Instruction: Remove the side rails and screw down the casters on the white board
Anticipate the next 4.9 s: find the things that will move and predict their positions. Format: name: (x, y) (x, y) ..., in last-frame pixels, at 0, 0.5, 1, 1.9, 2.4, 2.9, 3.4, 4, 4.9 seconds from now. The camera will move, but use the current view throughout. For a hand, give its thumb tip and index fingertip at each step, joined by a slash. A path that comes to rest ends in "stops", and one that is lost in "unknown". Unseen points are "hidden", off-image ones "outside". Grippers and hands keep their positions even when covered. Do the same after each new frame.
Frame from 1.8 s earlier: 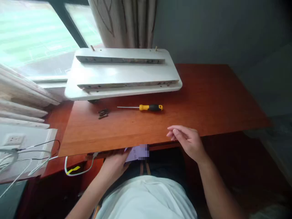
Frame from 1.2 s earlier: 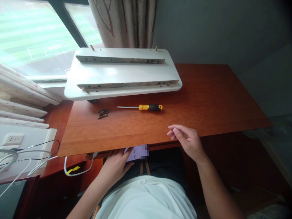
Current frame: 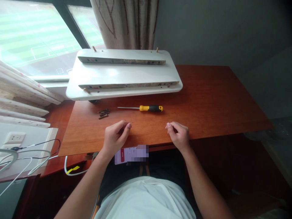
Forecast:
smartphone with lit screen: (131, 155) (131, 155) (131, 155) (131, 155) (132, 154) (131, 152) (129, 152) (130, 151) (121, 152)
left hand: (129, 126)/(129, 131) (130, 126)/(129, 132) (130, 127)/(128, 133) (140, 163)/(144, 164) (123, 162)/(128, 150) (123, 155)/(126, 146) (123, 155)/(123, 151) (130, 159)/(134, 150) (130, 120)/(131, 121)
right hand: (168, 125)/(168, 132) (168, 125)/(166, 131) (168, 125)/(166, 130) (168, 125)/(166, 130) (168, 125)/(166, 130) (168, 125)/(166, 130) (169, 125)/(166, 129) (169, 124)/(166, 129) (151, 111)/(146, 106)

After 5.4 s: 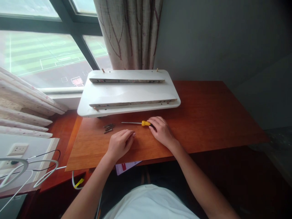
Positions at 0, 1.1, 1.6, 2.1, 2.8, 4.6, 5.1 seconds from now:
white rectangular board: (129, 91) (129, 91) (129, 91) (129, 91) (138, 93) (156, 108) (157, 108)
yellow and black screwdriver: (144, 123) (144, 122) (144, 123) (187, 93) (190, 94) hidden (214, 123)
left hand: (133, 135)/(134, 135) (132, 135)/(134, 135) (112, 126)/(114, 128) (82, 100)/(77, 94) (98, 97)/(99, 94) (116, 111)/(115, 106) (116, 111)/(114, 105)
right hand: (151, 127)/(146, 122) (153, 125)/(148, 120) (152, 127)/(147, 121) (183, 99)/(185, 101) (185, 97)/(186, 97) unknown

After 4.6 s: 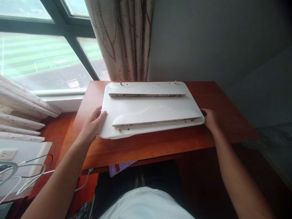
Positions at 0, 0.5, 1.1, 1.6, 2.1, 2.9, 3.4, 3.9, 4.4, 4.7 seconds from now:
smartphone with lit screen: (121, 167) (121, 167) (121, 167) (121, 167) (121, 167) (121, 167) (117, 167) (127, 168) (137, 169) (140, 177)
left hand: (108, 111)/(108, 107) (108, 111)/(107, 106) (118, 121)/(120, 113) (123, 127)/(123, 115) (123, 127)/(123, 115) (121, 148)/(121, 148) (121, 165)/(119, 156) unknown

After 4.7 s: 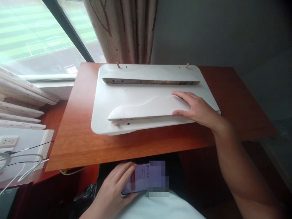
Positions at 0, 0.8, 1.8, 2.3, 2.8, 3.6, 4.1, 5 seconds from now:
smartphone with lit screen: (142, 178) (146, 180) (136, 164) hidden hidden hidden hidden hidden
left hand: (133, 184)/(135, 166) (133, 191)/(132, 168) (129, 169)/(128, 159) unknown

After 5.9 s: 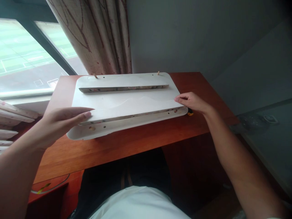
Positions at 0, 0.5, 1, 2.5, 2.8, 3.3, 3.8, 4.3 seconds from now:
white wavy side rail: (138, 108) (138, 107) (138, 107) (139, 110) (141, 111) (140, 116) stops
left hand: (92, 115)/(93, 113) (94, 117)/(93, 112) (94, 118)/(94, 113) (89, 122)/(91, 113) (87, 126)/(88, 116) (87, 131)/(86, 123) (88, 132)/(87, 124) (89, 133)/(87, 126)
right hand: (175, 100)/(175, 103) (175, 99)/(175, 103) (175, 100)/(176, 104) (178, 105)/(178, 102) (180, 106)/(179, 103) (181, 110)/(181, 106) (181, 110)/(180, 106) (180, 111)/(177, 107)

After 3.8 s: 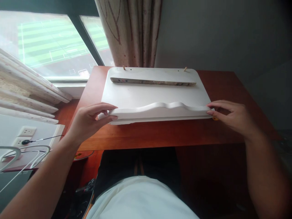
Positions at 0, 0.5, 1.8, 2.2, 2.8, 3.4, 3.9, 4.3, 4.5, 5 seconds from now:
white wavy side rail: (153, 80) (153, 80) (150, 76) (153, 73) (149, 56) (148, 59) (148, 60) (150, 58) stops
left hand: (116, 117)/(115, 110) (116, 118)/(115, 111) (118, 74)/(118, 75) (117, 73)/(116, 69) (124, 52)/(119, 53) (124, 57)/(120, 60) (124, 57)/(120, 61) (124, 58)/(122, 58) (123, 56)/(121, 55) (120, 53)/(118, 50)
right hand: (209, 111)/(207, 107) (207, 111)/(203, 107) (185, 81)/(184, 79) (189, 72)/(189, 71) (184, 56)/(185, 57) (183, 69)/(182, 60) (186, 62)/(184, 59) (187, 62)/(187, 57) (188, 63)/(188, 56) (187, 65)/(188, 59)

